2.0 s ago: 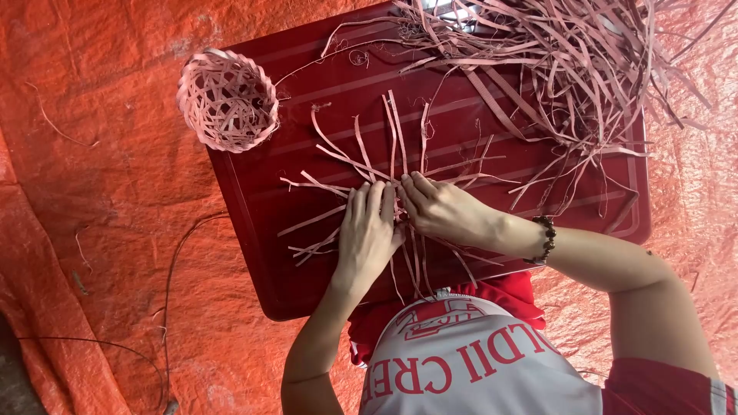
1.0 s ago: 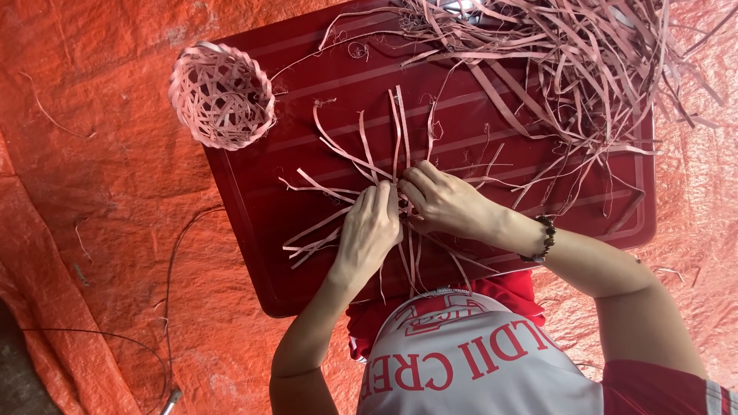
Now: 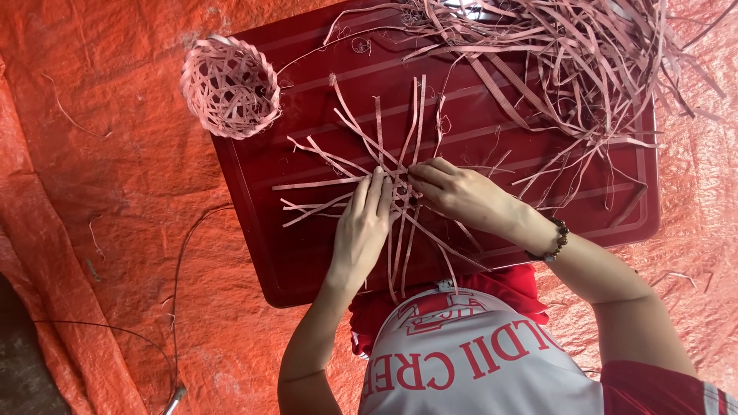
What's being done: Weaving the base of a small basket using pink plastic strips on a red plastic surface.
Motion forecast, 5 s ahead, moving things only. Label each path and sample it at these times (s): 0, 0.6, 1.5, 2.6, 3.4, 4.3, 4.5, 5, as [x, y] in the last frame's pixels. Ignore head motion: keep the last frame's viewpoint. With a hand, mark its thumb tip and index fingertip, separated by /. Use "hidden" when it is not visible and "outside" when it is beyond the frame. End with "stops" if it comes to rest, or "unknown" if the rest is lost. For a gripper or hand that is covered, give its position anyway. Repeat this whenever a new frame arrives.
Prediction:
left hand: [399, 213]/[389, 186] [385, 207]/[384, 178] [391, 213]/[388, 200] [395, 212]/[387, 192] [382, 213]/[395, 190] [397, 208]/[385, 180] stops
right hand: [422, 198]/[413, 183] [424, 197]/[415, 187] [424, 193]/[417, 185] [426, 195]/[415, 187] [424, 184]/[411, 181] [440, 187]/[400, 170] stops

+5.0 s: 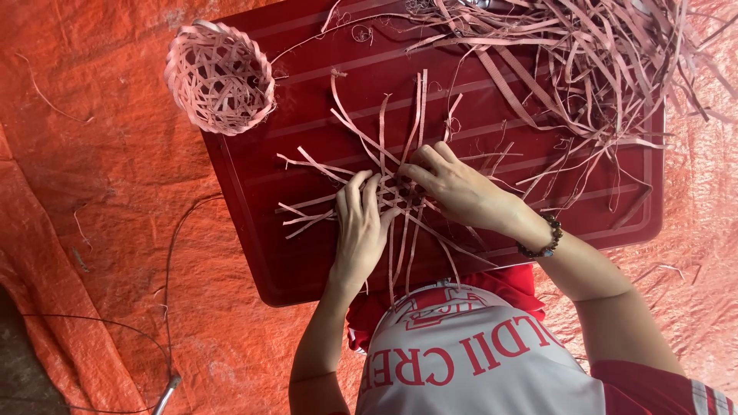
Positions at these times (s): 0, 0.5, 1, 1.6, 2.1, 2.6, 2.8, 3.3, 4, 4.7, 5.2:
left hand: [400, 208]/[379, 175] [397, 208]/[382, 177] [404, 214]/[372, 182] [400, 211]/[383, 191] [399, 209]/[387, 188] [428, 215]/[383, 179] [422, 209]/[384, 175] [433, 221]/[388, 174] [343, 217]/[348, 204] [365, 229]/[363, 221] [364, 231]/[362, 229]
right hand: [444, 189]/[405, 169] [442, 188]/[401, 171] [452, 191]/[394, 170] [438, 190]/[388, 174] [433, 191]/[395, 173] [430, 195]/[412, 176] [427, 194]/[413, 177] [433, 190]/[421, 186] [462, 206]/[453, 196] [496, 232]/[503, 227] [593, 214]/[609, 216]

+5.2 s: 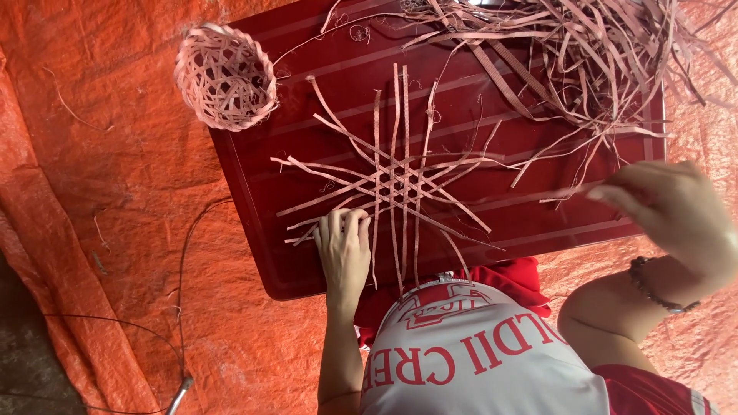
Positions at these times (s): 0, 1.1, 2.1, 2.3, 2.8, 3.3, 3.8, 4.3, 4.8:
single long pink plastic strip: hidden [488, 151] [580, 146] [602, 135] [624, 194] [502, 193] [482, 232] [503, 192] [486, 205]
left hand: [364, 221]/[362, 220] [390, 201]/[380, 183] [389, 203]/[380, 177] [388, 204]/[379, 178] [388, 203]/[384, 192] [391, 234]/[394, 225] [366, 226]/[369, 223] [389, 235]/[395, 231] [347, 253]/[339, 248]
right hand: [591, 197]/[608, 199] [471, 149]/[472, 142] [582, 152]/[587, 141] [601, 133]/[608, 131] [630, 210]/[612, 203] [442, 223]/[433, 221] [447, 251]/[438, 241] [466, 207]/[453, 206] [433, 235]/[421, 199]

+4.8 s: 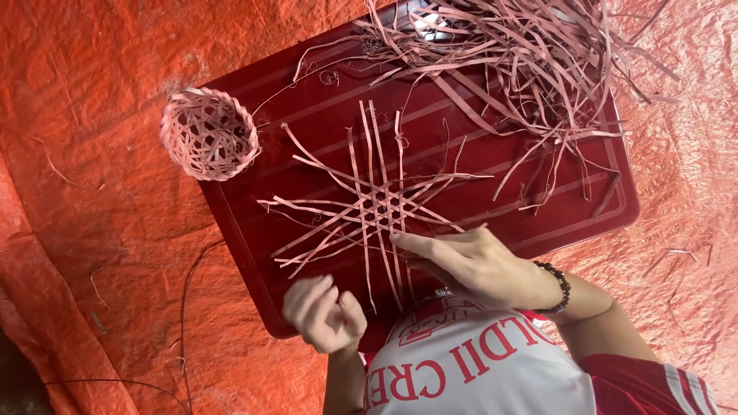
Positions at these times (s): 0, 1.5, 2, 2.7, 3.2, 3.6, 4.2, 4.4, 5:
single long pink plastic strip: [459, 234] [410, 195] [409, 195] [412, 197] [411, 195] [413, 197] [414, 201] [414, 201] [444, 219]
left hand: [340, 291]/[333, 288] [392, 230]/[368, 197] [391, 227]/[367, 197] [394, 230]/[368, 198] [408, 226]/[373, 207] [400, 220]/[371, 205] [393, 223]/[371, 206] [391, 223]/[370, 206] [381, 236]/[345, 217]
right hand: [416, 266]/[400, 235] [389, 223]/[378, 183] [390, 222]/[377, 182] [393, 218]/[385, 192] [404, 207]/[397, 184] [406, 205]/[402, 187] [408, 206]/[400, 195] [408, 207]/[399, 196] [410, 235]/[391, 228]

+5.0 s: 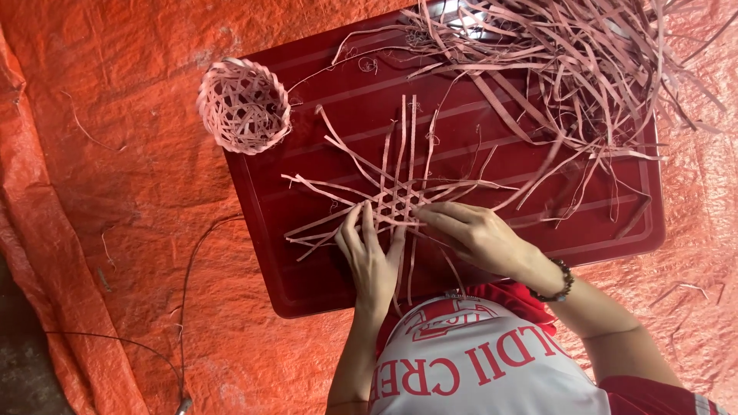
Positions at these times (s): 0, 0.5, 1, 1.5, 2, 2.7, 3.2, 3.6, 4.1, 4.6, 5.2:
star-shaped woven pink basket base: [399, 203] [397, 209] [404, 209] [408, 216] [406, 189] [412, 189] [416, 185] [415, 184] stops
single long pink plastic strip: [473, 216] [429, 186] [416, 186] [435, 188] [463, 169] [497, 156] [484, 162] [478, 177] [481, 182] stops
left hand: [402, 227]/[370, 203] [421, 227]/[383, 199] [420, 226]/[396, 204] [423, 232]/[392, 196] [417, 210]/[392, 172] [415, 208]/[391, 175] [437, 206]/[406, 163] [429, 205]/[407, 168] [419, 209]/[413, 160] [416, 210]/[412, 161] [382, 193]/[404, 177]
right hand: [436, 228]/[417, 218] [394, 190]/[384, 183] [399, 191]/[390, 186] [396, 196]/[388, 185] [430, 181]/[428, 180] [447, 170]/[445, 163] [446, 174]/[446, 167] [439, 196]/[436, 183] [428, 217]/[428, 187] [430, 205]/[428, 191] [420, 217]/[421, 186]

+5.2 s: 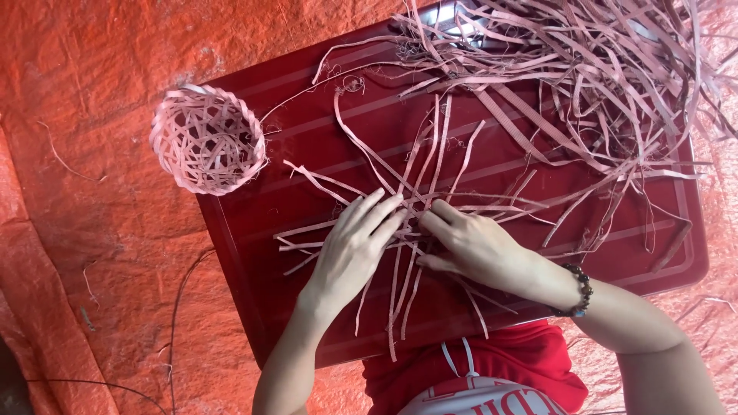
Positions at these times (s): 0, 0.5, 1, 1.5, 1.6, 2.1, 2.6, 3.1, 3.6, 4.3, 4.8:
single long pink plastic strip: [496, 220] [497, 219] [498, 221] [513, 215] [512, 217] [531, 230] [529, 228] [524, 229] [523, 232] [518, 224] [518, 223]
left hand: [379, 236]/[403, 218] [386, 228]/[398, 219] [372, 226]/[396, 206] [394, 250]/[405, 211] [394, 259]/[403, 220] [401, 255]/[401, 216] [397, 256]/[399, 218] [398, 255]/[399, 218] [399, 258]/[397, 220] [399, 256]/[408, 200] [399, 256]/[410, 205]
right hand: [424, 262]/[424, 226] [422, 253]/[431, 235] [432, 260]/[428, 232] [432, 272]/[445, 228] [431, 277]/[441, 227] [437, 269]/[440, 230] [435, 268]/[441, 230] [443, 262]/[444, 233] [444, 262]/[446, 232] [440, 263]/[440, 218] [435, 263]/[438, 220]

